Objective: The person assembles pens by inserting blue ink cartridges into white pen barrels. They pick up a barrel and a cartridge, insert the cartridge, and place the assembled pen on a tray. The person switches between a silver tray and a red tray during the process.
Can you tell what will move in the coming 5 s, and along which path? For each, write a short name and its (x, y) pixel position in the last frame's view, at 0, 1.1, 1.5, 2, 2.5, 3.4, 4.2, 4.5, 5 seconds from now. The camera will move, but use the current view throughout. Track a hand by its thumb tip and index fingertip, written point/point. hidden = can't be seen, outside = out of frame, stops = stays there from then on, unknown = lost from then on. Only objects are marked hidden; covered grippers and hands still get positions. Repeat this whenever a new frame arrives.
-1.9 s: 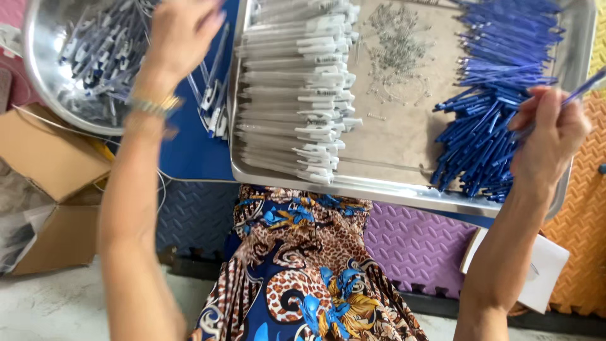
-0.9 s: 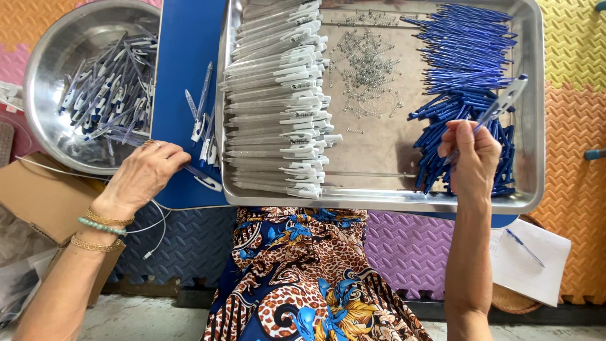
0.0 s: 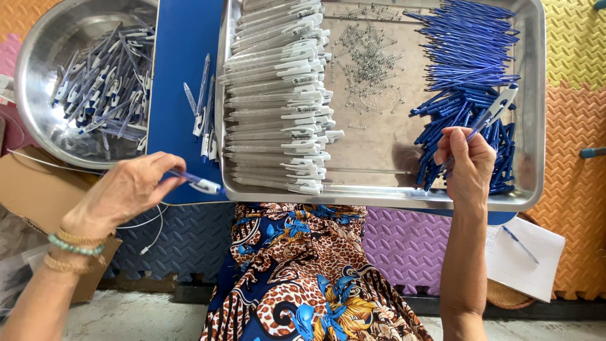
clear pen with white clip and blue button: (481, 125) (476, 135) (444, 117) (443, 131) (427, 134) (429, 76) (443, 78) (421, 79) (478, 84)
clear pen barrel with white clip: (187, 177) (317, 154) (337, 132) (342, 135) (345, 142) (353, 123) (349, 122) (349, 125) (343, 117)
dark blue plastic pen plunger: hidden (327, 101) (351, 77) (356, 84) (362, 94) hidden (396, 99) (389, 105) hidden
left hand: (179, 182)/(183, 170) (318, 169)/(328, 148) (336, 146)/(343, 125) (345, 149)/(350, 116) (347, 157)/(353, 119) (353, 137)/(367, 117) (345, 136)/(364, 123) (349, 135)/(365, 113) (343, 128)/(360, 112)
right hand: (456, 130)/(442, 133) (451, 141)/(439, 142) (424, 129)/(406, 130) (393, 125)/(400, 122) (374, 129)/(382, 128) (393, 88)/(383, 101) (409, 84)/(398, 92) (396, 90)/(388, 111) (497, 46)/(490, 65)

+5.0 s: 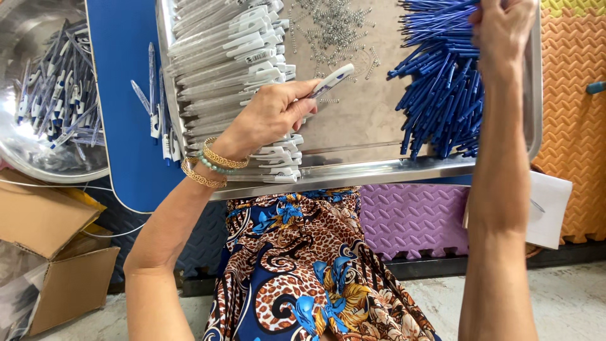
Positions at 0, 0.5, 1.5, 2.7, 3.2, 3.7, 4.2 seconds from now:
clear pen with white clip and blue button: (463, 30) (521, 25) (418, 60) (499, 60) (565, 53) (550, 6) (535, 99)
clear pen barrel with white clip: (312, 93) (313, 93) (330, 59) (384, 58) (353, 40) hidden hidden
thin blue ink cartridge: hidden hidden (373, 68) (419, 69) (464, 45) hidden hidden
left hand: (314, 106)/(331, 84) (310, 106)/(330, 86) (320, 42)/(311, 66) (386, 83)/(382, 67) (354, 57)/(350, 47) unknown
right hand: outside/(478, 4) (498, 38)/(492, 63) (375, 68)/(368, 68) (452, 57)/(450, 61) (519, 41)/(515, 45) (525, 7)/outside (559, 60)/(546, 65)

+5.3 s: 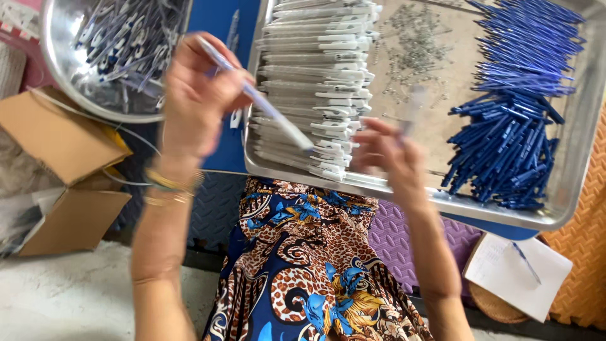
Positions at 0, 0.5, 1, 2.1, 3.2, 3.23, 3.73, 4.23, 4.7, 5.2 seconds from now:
clear pen with white clip and blue button: (409, 123) (416, 123) (466, 154) (488, 164) (578, 129) (575, 127) (527, 81) (523, 79) (532, 84) (583, 71)
clear pen barrel with white clip: (256, 95) (346, 151) (360, 140) (363, 141) (376, 126) (376, 126) (376, 109) (383, 73) (387, 70) hidden
thin blue ink cartridge: hidden hidden hidden hidden (464, 98) (465, 98) (480, 89) (484, 85) (488, 86) (502, 81)
dark blue plastic pen plunger: (312, 151) (363, 126) (412, 103) (410, 103) hidden hidden hidden hidden hidden hidden
left hand: (243, 75)/(223, 51) (344, 158)/(357, 142) (366, 143)/(382, 127) (371, 145)/(382, 123) (381, 138)/(394, 119) (381, 138)/(393, 119) (375, 120)/(392, 104) (376, 69)/(380, 83) (396, 76)/(378, 78) unknown
right hand: (383, 134)/(369, 126) (391, 135)/(380, 131) (409, 137)/(423, 139) (438, 129)/(417, 139) (554, 127)/(547, 136) (549, 129)/(544, 134) (500, 78)/(486, 86) (500, 73)/(488, 77) (512, 73)/(494, 77) (560, 67)/(548, 81)

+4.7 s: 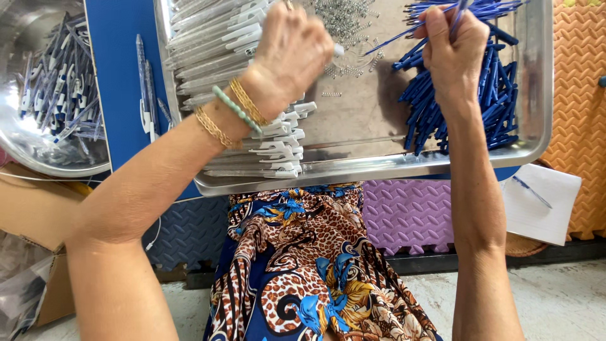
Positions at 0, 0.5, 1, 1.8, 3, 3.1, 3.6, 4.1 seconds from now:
clear pen with white clip and blue button: (459, 13) outside (526, 6) (478, 46) (357, 57) (357, 64) (410, 98) (394, 123)
clear pen barrel with white clip: (312, 45) hidden hidden outside hidden hidden hidden hidden
clear pen barrel with white clip: (142, 83) (142, 83) (142, 83) (139, 86) (273, 151) (276, 147) (290, 132) (297, 134)
thin blue ink cartridge: (401, 35) (413, 25) (425, 14) stops
right hand: (434, 8)/(420, 18) outside (497, 7)/(490, 14) (453, 62)/(446, 62) (335, 94)/(333, 90) (333, 97)/(334, 93) (387, 88)/(366, 99) (330, 119)/(346, 116)

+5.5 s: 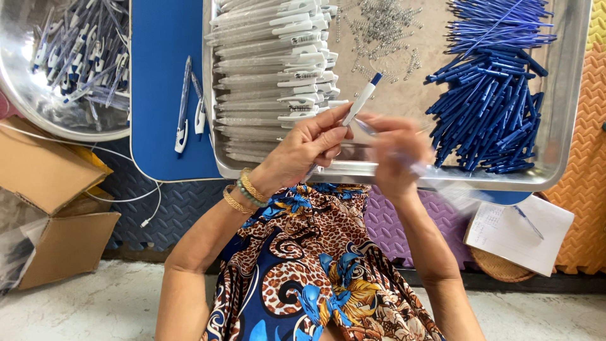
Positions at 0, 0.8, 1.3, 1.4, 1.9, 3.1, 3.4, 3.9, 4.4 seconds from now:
clear pen with white clip and blue button: (421, 170) (446, 71) (575, 59) (592, 64) (578, 65) (567, 53) (569, 57) (571, 63) (574, 69)
clear pen barrel with white clip: (345, 123) (351, 124) (345, 129) (339, 126) (385, 96) (366, 33) outside outside hidden
dark blue plastic pen plunger: (376, 79) (394, 95) (522, 65) (535, 69) (515, 74) hidden hidden hidden hidden
left hand: (344, 130)/(354, 105) (348, 134)/(365, 108) (351, 141)/(369, 118) (351, 144)/(363, 127) (390, 108)/(385, 106) (372, 47)/(369, 35) (330, 2)/outside outside outside
right hand: (386, 126)/(375, 137) (407, 80)/(410, 95) (564, 46)/(541, 60) (576, 52)/(552, 67) (558, 59)/(538, 74) (553, 28)/(532, 55) (533, 18)/(539, 28) (528, 53)/(513, 60) (557, 71)/(520, 80)

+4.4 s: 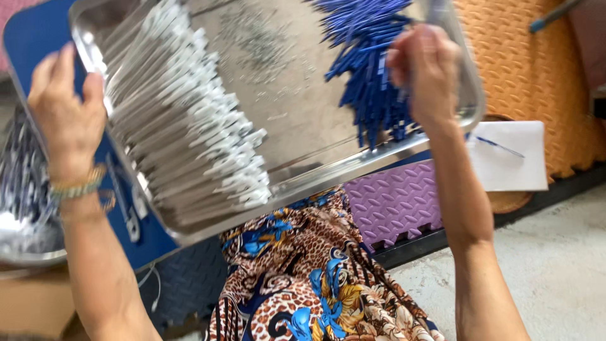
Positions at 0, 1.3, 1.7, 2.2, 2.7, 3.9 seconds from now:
clear pen with white clip and blue button: (434, 19) (274, 116) (404, 88) hidden hidden hidden
clear pen with white clip and blue button: (123, 199) (226, 188) (380, 129) (463, 123) (469, 103) (393, 22)
rectangular silver tray of pen parts: (275, 87) (275, 87) (275, 87) (275, 87) (275, 87) (155, 34)
left hand: (96, 77)/(71, 48) (211, 206)/(202, 195) (118, 194)/(89, 179) (105, 168)/(94, 151) (144, 188)/(141, 181) outside
right hand: (419, 27)/(398, 46) (265, 141)/(255, 134) (386, 105)/(382, 110) (494, 63)/(489, 73) (522, 61)/(511, 64) outside

